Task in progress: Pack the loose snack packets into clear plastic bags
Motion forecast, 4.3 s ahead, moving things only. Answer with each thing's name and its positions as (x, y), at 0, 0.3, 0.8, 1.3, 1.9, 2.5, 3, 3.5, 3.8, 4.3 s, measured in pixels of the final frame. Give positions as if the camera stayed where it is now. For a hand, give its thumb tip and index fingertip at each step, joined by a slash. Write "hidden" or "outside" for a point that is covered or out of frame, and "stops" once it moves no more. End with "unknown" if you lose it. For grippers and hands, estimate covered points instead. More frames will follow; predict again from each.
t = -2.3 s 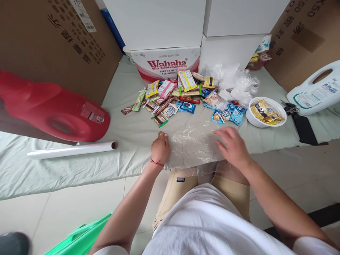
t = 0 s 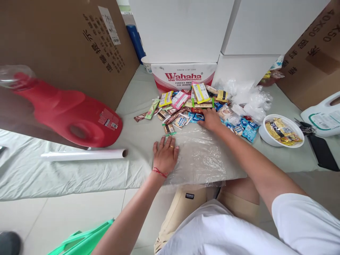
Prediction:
dark blue cookie packet: (198, 118) (208, 117) (197, 150) (194, 152) stops
dark blue cookie packet: (219, 106) (219, 106) (219, 106) (219, 106) (226, 105) (198, 146) (194, 147) (196, 147) (191, 151) (192, 151)
right hand: (198, 121)/(202, 112) (206, 122)/(210, 117) (194, 157)/(194, 144) (210, 119)/(210, 117) (229, 104)/(229, 106) (200, 143)/(202, 138) (194, 154)/(189, 142) (199, 153)/(194, 142) (195, 156)/(189, 143) (206, 179)/(199, 176)

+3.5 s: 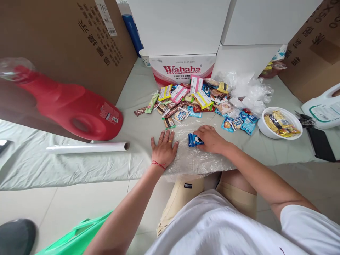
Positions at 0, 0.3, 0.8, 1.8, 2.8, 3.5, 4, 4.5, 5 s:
clear plastic bag: (195, 151) (195, 151) (196, 149) (189, 143) (184, 146) (179, 148) (186, 142) (186, 142) (181, 147)
dark blue cookie packet: (195, 140) (191, 144) (187, 144) stops
left hand: (177, 142)/(174, 132) (177, 142)/(174, 132) (176, 142)/(174, 132) (169, 164)/(183, 154) (167, 142)/(164, 144) (142, 154)/(139, 152) (179, 143)/(178, 146) (174, 144)/(179, 141) (163, 146)/(164, 144)
right hand: (198, 146)/(193, 136) (194, 149)/(188, 137) (204, 170)/(198, 167) (194, 135)/(192, 137) (193, 135)/(191, 138) (191, 137)/(188, 139) (191, 137)/(190, 138) (188, 137)/(186, 139) (185, 142)/(183, 145)

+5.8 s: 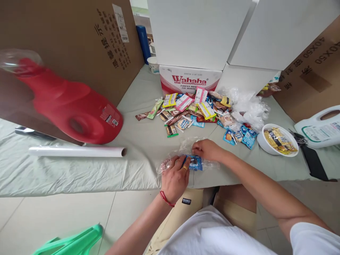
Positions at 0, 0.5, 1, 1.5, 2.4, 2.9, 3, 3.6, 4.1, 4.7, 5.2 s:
clear plastic bag: (192, 160) (194, 158) (181, 157) (184, 161) (185, 164) (191, 163) (192, 161) (187, 160) (182, 159) (205, 165) (261, 154)
dark blue cookie packet: (194, 164) (194, 164) (189, 163) (185, 163) (185, 165) (188, 163) (189, 161) (186, 160) (180, 159) (209, 166) (266, 155)
dark blue cookie packet: (194, 162) (195, 161) (183, 159) (185, 160) (185, 163) (187, 160) (188, 158) (185, 157) (181, 157) (208, 164) (263, 153)
left hand: (187, 165)/(190, 157) (189, 164)/(193, 159) (185, 163)/(189, 162) (165, 161)/(165, 154) (174, 158)/(174, 155) (191, 175)/(196, 163) (192, 173)/(196, 163) (187, 173)/(196, 166) (166, 161)/(170, 158) (208, 195)/(219, 188) (179, 174)/(183, 174)
right hand: (194, 148)/(194, 151) (188, 141)/(189, 140) (189, 161)/(181, 156) (186, 171)/(174, 166) (191, 176)/(178, 160) (205, 152)/(200, 149) (203, 153)/(203, 150) (196, 159)/(197, 162) (184, 154)/(185, 157) (213, 163)/(213, 167) (276, 153)/(268, 150)

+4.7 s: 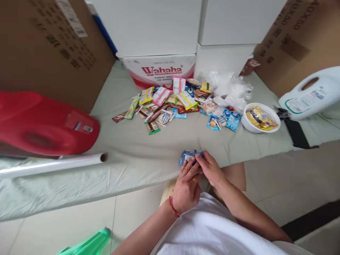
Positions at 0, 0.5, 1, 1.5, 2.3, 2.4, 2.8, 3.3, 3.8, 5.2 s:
clear plastic bag: (190, 157) (241, 135) (271, 113) (264, 114) stops
dark blue cookie packet: (189, 157) (243, 136) (271, 113) hidden hidden hidden (266, 115) stops
dark blue cookie packet: (190, 155) (242, 134) (271, 111) (264, 112) (266, 113) stops
clear plastic bag: hidden hidden hidden hidden (224, 90) (226, 82) (205, 126) (236, 149) (237, 153) (210, 156)
crumpled clear plastic bag: hidden hidden hidden hidden (221, 95) (229, 101) (198, 128) (201, 126) (210, 104) (210, 104)
left hand: (195, 184)/(204, 176) (162, 170)/(167, 169) (154, 167)/(156, 162) (154, 167)/(157, 163) (155, 167)/(157, 165) (155, 168)/(158, 165) (194, 145)/(184, 134) (208, 126)/(204, 126) (221, 147)/(214, 147) (199, 152)/(197, 157)
right hand: (195, 153)/(197, 157) (255, 132)/(248, 131) (273, 108)/(274, 111) (269, 114)/(266, 113) (227, 87)/(225, 90) (231, 81)/(230, 85) (205, 123)/(208, 128) (246, 144)/(245, 146) (249, 153)/(248, 156) (223, 155)/(222, 155)

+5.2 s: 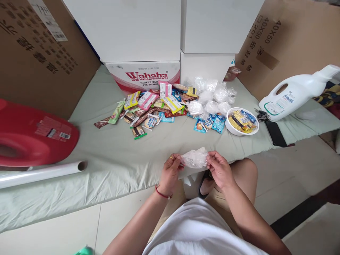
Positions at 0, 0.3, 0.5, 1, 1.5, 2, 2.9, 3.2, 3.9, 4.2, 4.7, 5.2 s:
clear plastic bag: (194, 159) (196, 162) (195, 168) (193, 165) (188, 165) (197, 155) (192, 152) (190, 153) (199, 163) (199, 163) (181, 162) (169, 164)
left hand: (183, 155)/(182, 160) (185, 160)/(182, 154) (190, 167)/(193, 160) (180, 157)/(182, 161) (180, 150)/(180, 164) (181, 159)/(178, 158) (163, 146)/(160, 151) (165, 146)/(162, 151) (180, 166)/(177, 157) (180, 164)/(179, 163) (164, 148)/(164, 155) (137, 159)/(135, 163)
right hand: (206, 156)/(207, 157) (206, 159)/(208, 159) (202, 165)/(201, 165) (204, 157)/(205, 161) (194, 160)/(195, 158) (208, 151)/(208, 157) (220, 151)/(220, 154) (219, 153)/(218, 151) (182, 157)/(183, 159) (181, 161)/(180, 159) (194, 155)/(195, 156) (195, 149)/(200, 149)

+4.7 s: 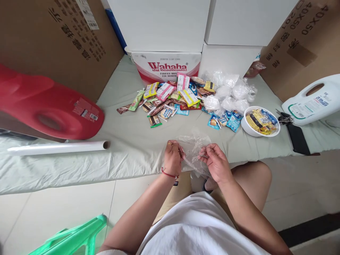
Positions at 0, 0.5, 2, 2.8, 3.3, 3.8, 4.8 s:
clear plastic bag: (193, 154) (182, 154) (183, 151) (189, 149) (189, 149) (195, 152) (192, 144)
left hand: (179, 138)/(177, 145) (153, 145)/(150, 149) (160, 140)/(152, 132) (181, 158)/(174, 155) (178, 172)/(174, 159) (169, 173)/(169, 159) (178, 135)/(181, 135)
right hand: (208, 148)/(208, 150) (209, 143)/(212, 144) (198, 176)/(191, 179) (194, 176)/(190, 181) (198, 155)/(199, 143) (224, 149)/(222, 144) (161, 158)/(157, 145)

